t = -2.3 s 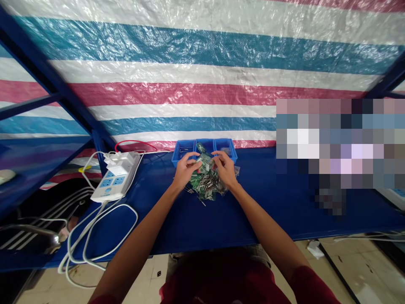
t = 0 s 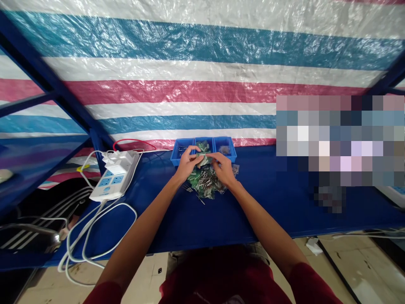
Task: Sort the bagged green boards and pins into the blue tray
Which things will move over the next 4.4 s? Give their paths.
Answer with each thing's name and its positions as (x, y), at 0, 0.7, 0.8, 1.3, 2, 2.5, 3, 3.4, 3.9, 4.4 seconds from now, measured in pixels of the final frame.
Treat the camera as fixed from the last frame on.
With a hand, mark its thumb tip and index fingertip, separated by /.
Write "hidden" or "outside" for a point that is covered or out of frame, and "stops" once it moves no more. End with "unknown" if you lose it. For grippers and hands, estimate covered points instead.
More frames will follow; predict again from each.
left hand: (206, 157)/(202, 154) (204, 161)/(199, 153) (202, 160)/(201, 156) (204, 161)/(200, 157) (204, 161)/(201, 157) (201, 157)/(202, 164) (200, 157)/(196, 157) (204, 161)/(202, 158) (203, 167)/(207, 158) (201, 156)/(201, 158)
right hand: (213, 160)/(204, 157) (213, 159)/(208, 152) (211, 160)/(206, 156) (211, 159)/(207, 156) (209, 160)/(209, 155) (209, 161)/(208, 160) (208, 162)/(203, 162) (208, 161)/(209, 158) (213, 160)/(208, 159) (210, 158)/(213, 165)

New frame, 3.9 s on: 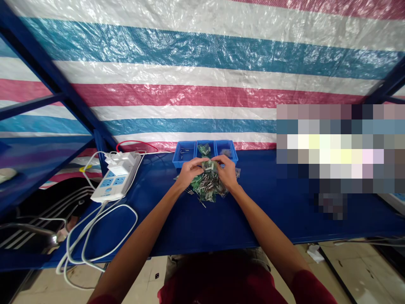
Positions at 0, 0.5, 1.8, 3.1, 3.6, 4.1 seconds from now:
left hand: (204, 170)/(209, 161) (203, 159)/(203, 161) (204, 164)/(206, 163) (204, 166)/(205, 166) (202, 164)/(201, 168) (203, 166)/(203, 170)
right hand: (215, 162)/(210, 161) (211, 161)/(215, 168) (207, 174)/(208, 170) (208, 165)/(206, 163) (206, 165)/(207, 167) (208, 164)/(210, 171)

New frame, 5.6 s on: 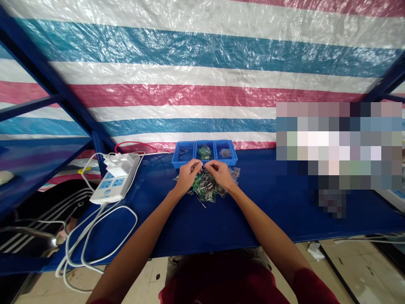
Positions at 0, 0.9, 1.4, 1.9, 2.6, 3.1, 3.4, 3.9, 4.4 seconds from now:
small metal pin: (203, 165) (204, 165) (201, 163) (205, 167) (204, 165) (204, 165) (205, 165) (202, 162) (190, 156)
left hand: (203, 164)/(203, 167) (202, 164)/(204, 166) (200, 163)/(200, 166) (202, 166)/(204, 162) (203, 164)/(203, 169) (202, 163)/(203, 166) (203, 164)/(203, 165) (199, 162)/(198, 166) (186, 158)/(190, 157)
right hand: (205, 165)/(206, 169) (205, 163)/(207, 173) (210, 158)/(210, 171) (207, 161)/(209, 173) (207, 161)/(209, 172) (206, 164)/(207, 169) (208, 161)/(207, 170) stops

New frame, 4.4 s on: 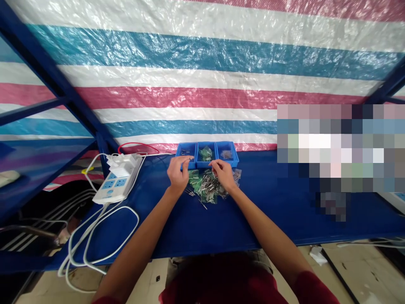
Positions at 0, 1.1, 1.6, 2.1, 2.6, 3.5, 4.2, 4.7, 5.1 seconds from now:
left hand: (188, 159)/(191, 159) (203, 183)/(203, 177) (204, 180)/(204, 178) (206, 172)/(205, 175) (204, 166)/(204, 169) (204, 165)/(203, 167) (199, 165)/(202, 164) (204, 167)/(203, 162) (204, 167)/(203, 168)
right hand: (212, 162)/(209, 167) (206, 178)/(206, 178) (205, 179)/(206, 179) (207, 169)/(207, 171) (208, 165)/(208, 170) (207, 164)/(208, 173) stops

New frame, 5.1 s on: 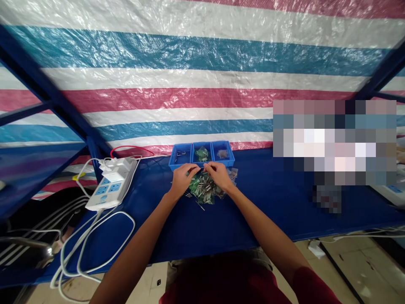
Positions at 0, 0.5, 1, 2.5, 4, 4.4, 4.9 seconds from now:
left hand: (200, 168)/(199, 169) (198, 166)/(199, 167) (198, 166)/(198, 167) (194, 164)/(195, 164) (190, 164)/(192, 165) (199, 166)/(197, 165) (199, 165)/(195, 161)
right hand: (204, 164)/(205, 173) (203, 164)/(204, 171) (202, 166)/(203, 172) (203, 166)/(202, 168) (205, 166)/(203, 166) (203, 166)/(207, 173) (205, 168)/(200, 163)

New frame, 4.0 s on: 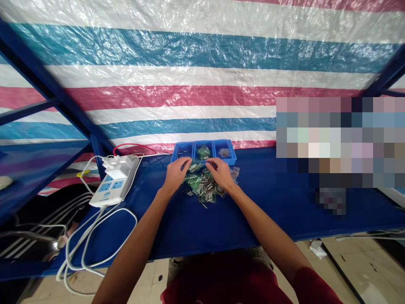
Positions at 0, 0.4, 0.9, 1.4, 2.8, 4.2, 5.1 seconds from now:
left hand: (191, 162)/(193, 163) (201, 164)/(199, 164) (200, 164)/(196, 159) (203, 166)/(199, 166) (198, 162)/(199, 164) (207, 205)/(206, 175) (207, 198)/(206, 173)
right hand: (206, 165)/(205, 164) (205, 164)/(209, 171) (207, 166)/(202, 162) (208, 164)/(205, 161) (209, 165)/(203, 164) (214, 176)/(217, 164) (210, 191)/(220, 170)

